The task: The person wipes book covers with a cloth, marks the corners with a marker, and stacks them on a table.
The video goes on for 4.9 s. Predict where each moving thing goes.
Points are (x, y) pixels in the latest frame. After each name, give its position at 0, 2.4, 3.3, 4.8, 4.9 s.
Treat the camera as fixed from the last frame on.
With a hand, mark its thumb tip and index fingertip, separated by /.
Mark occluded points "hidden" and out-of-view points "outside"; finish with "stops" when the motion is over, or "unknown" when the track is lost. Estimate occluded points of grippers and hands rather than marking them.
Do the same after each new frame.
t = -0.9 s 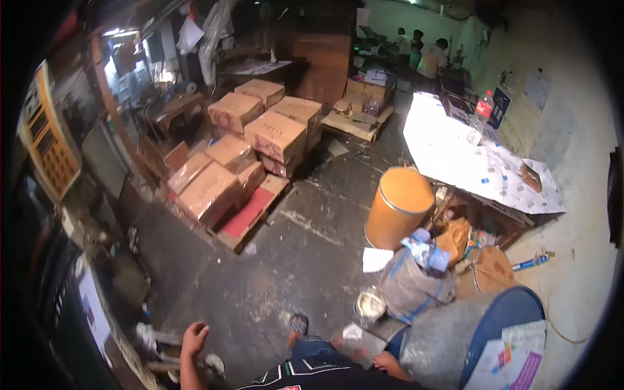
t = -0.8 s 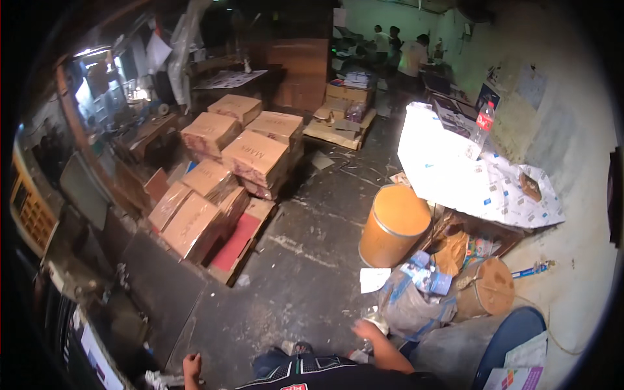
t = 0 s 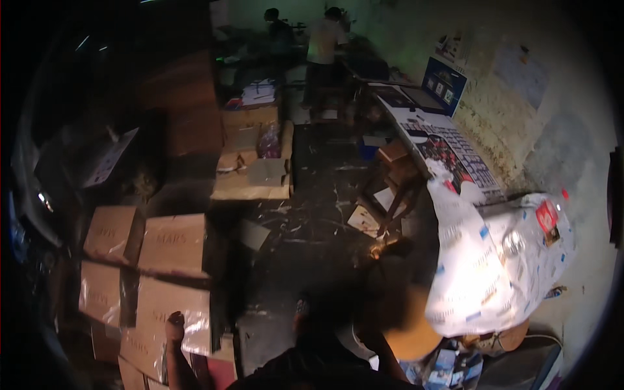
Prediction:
black cloth: hidden (399, 119) (395, 103) (391, 93) (392, 98)
left hand: (186, 315)/(189, 317) (379, 92)/(385, 92) (374, 98)/(379, 102) stops
right hand: (360, 332)/(363, 327) (406, 119)/(406, 124) (393, 104)/(397, 105) (393, 98)/(398, 98) (388, 99)/(393, 99)

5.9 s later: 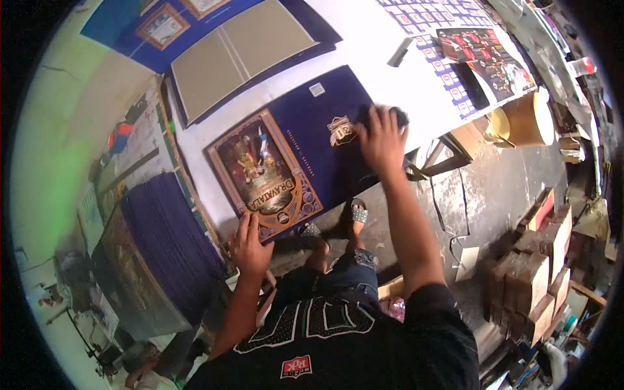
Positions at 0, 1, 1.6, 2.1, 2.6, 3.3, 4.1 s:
navy illustrated book cover: (300, 156) (290, 156) (295, 153) (302, 160) (298, 136) (267, 76) (304, 161)
black cloth: (390, 117) (309, 192) (299, 191) (343, 90) (404, 85) stops
left hand: (267, 238)/(251, 213) (269, 241)/(252, 215) (276, 233)/(247, 210) (276, 242)/(258, 218) (153, 248)/(154, 247) (127, 113)/(123, 83) (214, 166)/(203, 161)
right hand: (343, 139)/(348, 120) (323, 197)/(320, 175) (297, 211)/(288, 194) (334, 106)/(334, 86) (392, 93)/(389, 58) (381, 40)/(375, 41) (406, 47)/(419, 58)

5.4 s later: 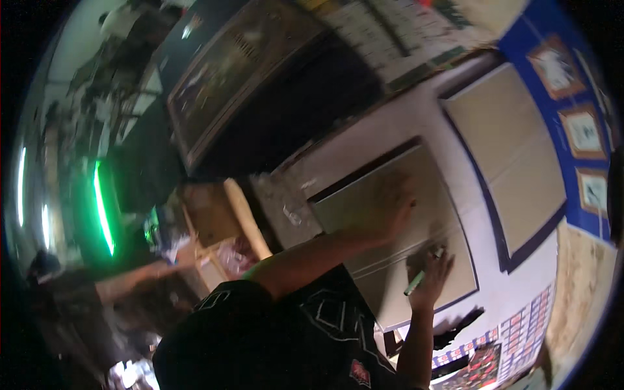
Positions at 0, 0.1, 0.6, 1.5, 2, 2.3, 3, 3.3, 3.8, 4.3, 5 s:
whiteboard marker: (419, 277) (418, 279) (464, 185) (446, 159) (443, 156) (443, 155) (445, 156) (444, 154) (447, 153) (445, 150) (449, 198)
left hand: (408, 206)/(406, 195) (412, 210)/(410, 196) (399, 222)/(400, 204) (407, 204)/(405, 187) (407, 203)/(405, 188) (407, 202)/(404, 186) (405, 202)/(404, 184) (405, 202)/(404, 183) (406, 202)/(404, 185) (405, 201)/(404, 184) (390, 160)/(385, 152)
right hand: (412, 265)/(428, 249) (410, 270)/(430, 254) (456, 182)/(455, 177) (425, 163)/(433, 168) (424, 159)/(428, 158) (423, 160)/(426, 160) (422, 164)/(428, 164) (423, 161)/(429, 160) (426, 156)/(432, 156) (425, 154)/(430, 156) (432, 199)/(448, 183)

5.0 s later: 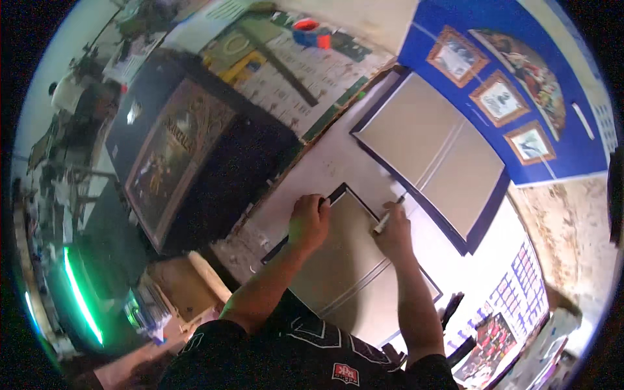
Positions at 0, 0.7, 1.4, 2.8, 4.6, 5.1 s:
navy illustrated book cover: (353, 283) (371, 321) outside outside (335, 331) (448, 152)
whiteboard marker: (389, 215) (420, 286) outside outside (395, 371) (460, 198)
left hand: (327, 199)/(321, 194) (339, 240)/(351, 220) (329, 362)/(335, 352) (293, 375)/(300, 356) (260, 243)/(271, 235) (111, 202)/(113, 178)
right hand: (375, 221)/(386, 202) (385, 267)/(418, 264) outside outside (381, 379)/(390, 348) (461, 202)/(464, 183)

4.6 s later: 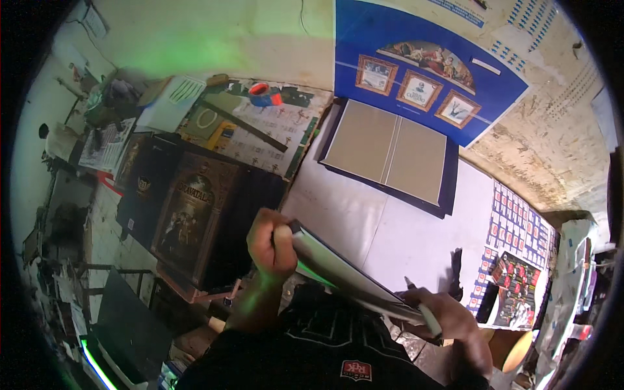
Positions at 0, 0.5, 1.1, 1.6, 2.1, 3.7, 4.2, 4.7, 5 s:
navy illustrated book cover: (356, 281) (392, 145) (392, 151) stops
navy illustrated book cover: (168, 200) (168, 200) (162, 205) (184, 194) (276, 221) (356, 245) (359, 238) stops
black cloth: (455, 276) (455, 276) (455, 276) (455, 276) hidden (363, 235) (397, 222) (353, 198) (397, 238)
whiteboard marker: (423, 308) (413, 171) (234, 247) (243, 233) (386, 254) (307, 271) (294, 255) (294, 254) (279, 251)
left hand: (285, 224)/(290, 222) (156, 248)/(149, 233) (148, 262)/(146, 258) (169, 256)/(135, 229) (262, 264)/(234, 241) (306, 274)/(301, 266) (296, 260)/(296, 249) (295, 265)/(295, 256) (286, 260)/(291, 257)
right hand: (416, 319)/(408, 291) (415, 174)/(411, 160) (236, 249)/(216, 241) (232, 212)/(220, 207) (369, 253)/(359, 250) (358, 243)/(371, 225) (380, 223)/(399, 214) (347, 207)/(362, 196) (378, 240)/(395, 230)

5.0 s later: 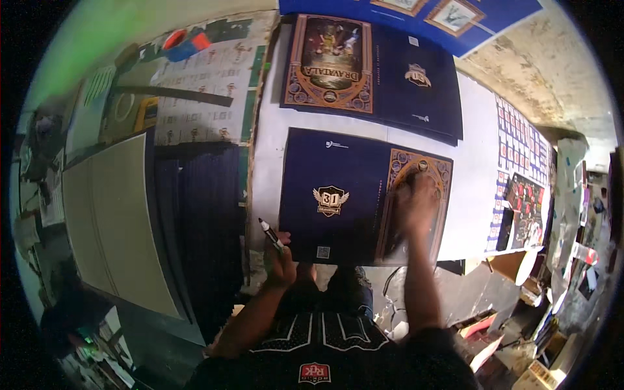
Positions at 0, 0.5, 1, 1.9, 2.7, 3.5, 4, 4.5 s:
navy illustrated book cover: (375, 202) (373, 206) (371, 200) (376, 203) (361, 201) (376, 202) (373, 203) (369, 203)
black cloth: (413, 183) (447, 172) (420, 238) (361, 232) (427, 235) (343, 136) (383, 234) (488, 205)
whiteboard marker: (272, 236) (270, 224) (265, 218) (269, 234) (264, 223) (271, 220) (254, 230) (386, 254)
left hand: (285, 245)/(288, 237) (283, 240)/(287, 234) (278, 234)/(284, 229) (283, 247)/(288, 239) (280, 235)/(284, 231) (283, 239)/(289, 231) (272, 241)/(279, 233) (381, 275)/(372, 269)
right hand: (390, 188)/(406, 172) (435, 171)/(454, 164) (393, 237)/(410, 226) (348, 246)/(361, 224) (416, 231)/(438, 220) (330, 144)/(352, 123) (375, 244)/(382, 223) (392, 264)/(380, 247)

